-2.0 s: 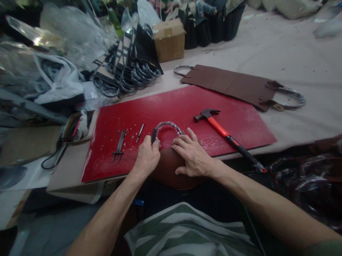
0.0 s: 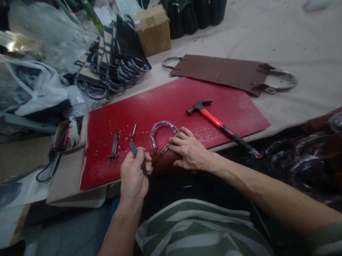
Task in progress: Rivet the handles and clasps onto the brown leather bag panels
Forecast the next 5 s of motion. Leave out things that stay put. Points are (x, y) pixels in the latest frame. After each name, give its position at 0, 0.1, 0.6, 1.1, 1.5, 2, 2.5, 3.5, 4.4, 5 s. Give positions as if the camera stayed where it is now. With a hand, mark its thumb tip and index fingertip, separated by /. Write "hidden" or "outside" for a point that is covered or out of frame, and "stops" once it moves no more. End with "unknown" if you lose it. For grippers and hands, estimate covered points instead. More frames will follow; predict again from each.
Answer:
brown leather bag panel with wrapped handles: (166, 164) (167, 163) (170, 162) (170, 163) (171, 163) (171, 162) (171, 163) (174, 165) (179, 159) (182, 159)
flat dark steel chisel punch: (137, 156) (149, 161) (152, 156) (154, 164) (158, 166) (156, 161) (158, 166) (163, 156) (160, 147) (162, 149)
left hand: (143, 148)/(143, 151) (153, 152)/(153, 151) (160, 153)/(159, 150) (163, 162)/(161, 158) (168, 163)/(166, 158) (166, 161)/(164, 155) (167, 162)/(167, 159) (169, 156)/(170, 153) (165, 148)/(166, 146) (166, 148)/(167, 147)
right hand: (175, 163)/(168, 147) (176, 162)/(168, 147) (175, 164)/(169, 148) (175, 164)/(169, 148) (175, 164)/(169, 149) (175, 163)/(170, 149) (175, 163)/(170, 148) (175, 163)/(171, 146) (196, 161)/(192, 159) (222, 131)/(226, 130)

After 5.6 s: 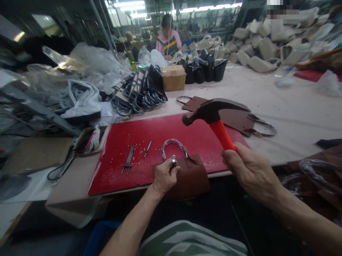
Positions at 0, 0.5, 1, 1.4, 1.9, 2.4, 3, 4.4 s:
claw hammer with orange and black handle: (231, 149) (219, 170) (215, 160) stops
brown leather bag panel with wrapped handles: (186, 179) (186, 179) (186, 179) (179, 180) (179, 181) (179, 180) (179, 179) (187, 180)
flat dark steel chisel punch: (173, 164) (174, 165) (173, 165) (174, 172) (169, 175) (169, 176) (170, 179) (176, 171)
left hand: (176, 166)/(177, 165) (176, 167)/(177, 166) (176, 167)/(177, 166) (176, 171)/(178, 167) (174, 174)/(176, 170) (175, 175)/(176, 171) (176, 177)/(178, 176) (180, 172)/(181, 170)
right hand: (220, 154)/(225, 165) (226, 166)/(229, 173) (213, 159)/(214, 160) (184, 171)/(182, 156) (185, 185)/(183, 162) (183, 181)/(183, 164) (184, 181)/(183, 164) (194, 171)/(192, 160)

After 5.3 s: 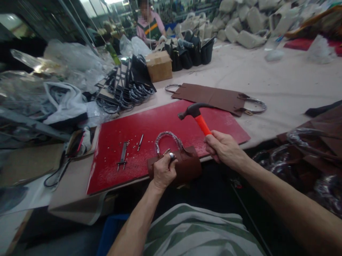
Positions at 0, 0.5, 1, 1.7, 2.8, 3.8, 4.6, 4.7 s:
claw hammer with orange and black handle: (211, 137) (236, 152) (214, 156) (206, 141) stops
brown leather bag panel with wrapped handles: (181, 167) (181, 167) (181, 167) (177, 168) (172, 165) stops
flat dark steel chisel punch: (172, 158) (172, 156) (172, 158) (166, 155) (133, 151) stops
left hand: (174, 159)/(175, 156) (174, 159)/(175, 156) (174, 159)/(175, 157) (169, 155)/(170, 154) (160, 159)/(159, 158) (136, 153)/(139, 152) (142, 141)/(138, 144) (145, 140)/(140, 144)
right hand: (206, 136)/(209, 144) (218, 154)/(218, 159) (207, 159)/(213, 163) (179, 161)/(176, 150) (180, 146)/(176, 139) (177, 140)/(174, 135) stops

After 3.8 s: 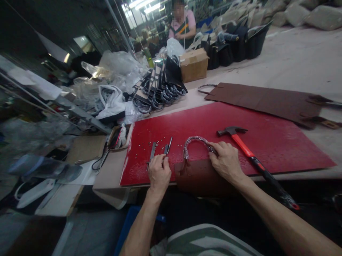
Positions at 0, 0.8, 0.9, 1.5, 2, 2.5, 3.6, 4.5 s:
claw hammer with orange and black handle: (251, 156) (251, 156) (251, 156) (251, 156) (251, 156) (251, 156) (291, 170) (257, 157)
brown leather bag panel with wrapped handles: (203, 178) (205, 178) (205, 178) (208, 179) (210, 178) (211, 179) (215, 182) (215, 182)
thin round metal hole punch: (169, 145) (171, 144) (171, 143) (190, 156) (195, 165) (199, 167) (203, 166) (202, 167)
left hand: (166, 157)/(168, 156) (171, 145)/(167, 147) (174, 144)/(169, 147) (192, 157)/(187, 155) (196, 165)/(196, 164) (201, 168)/(204, 166) stops
right hand: (212, 150)/(208, 144) (213, 151)/(209, 144) (212, 152)/(208, 145) (212, 152)/(208, 146) (212, 152)/(208, 146) (212, 153)/(208, 146) (268, 169)/(277, 183) (252, 156)/(253, 159)

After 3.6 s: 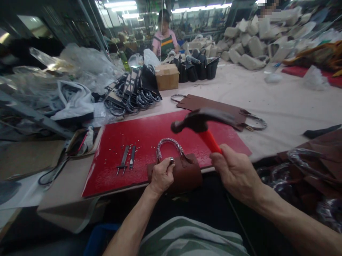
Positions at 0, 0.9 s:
claw hammer with orange and black handle: (219, 154) (210, 151)
right hand: (208, 155)/(214, 164) (207, 151)/(208, 153)

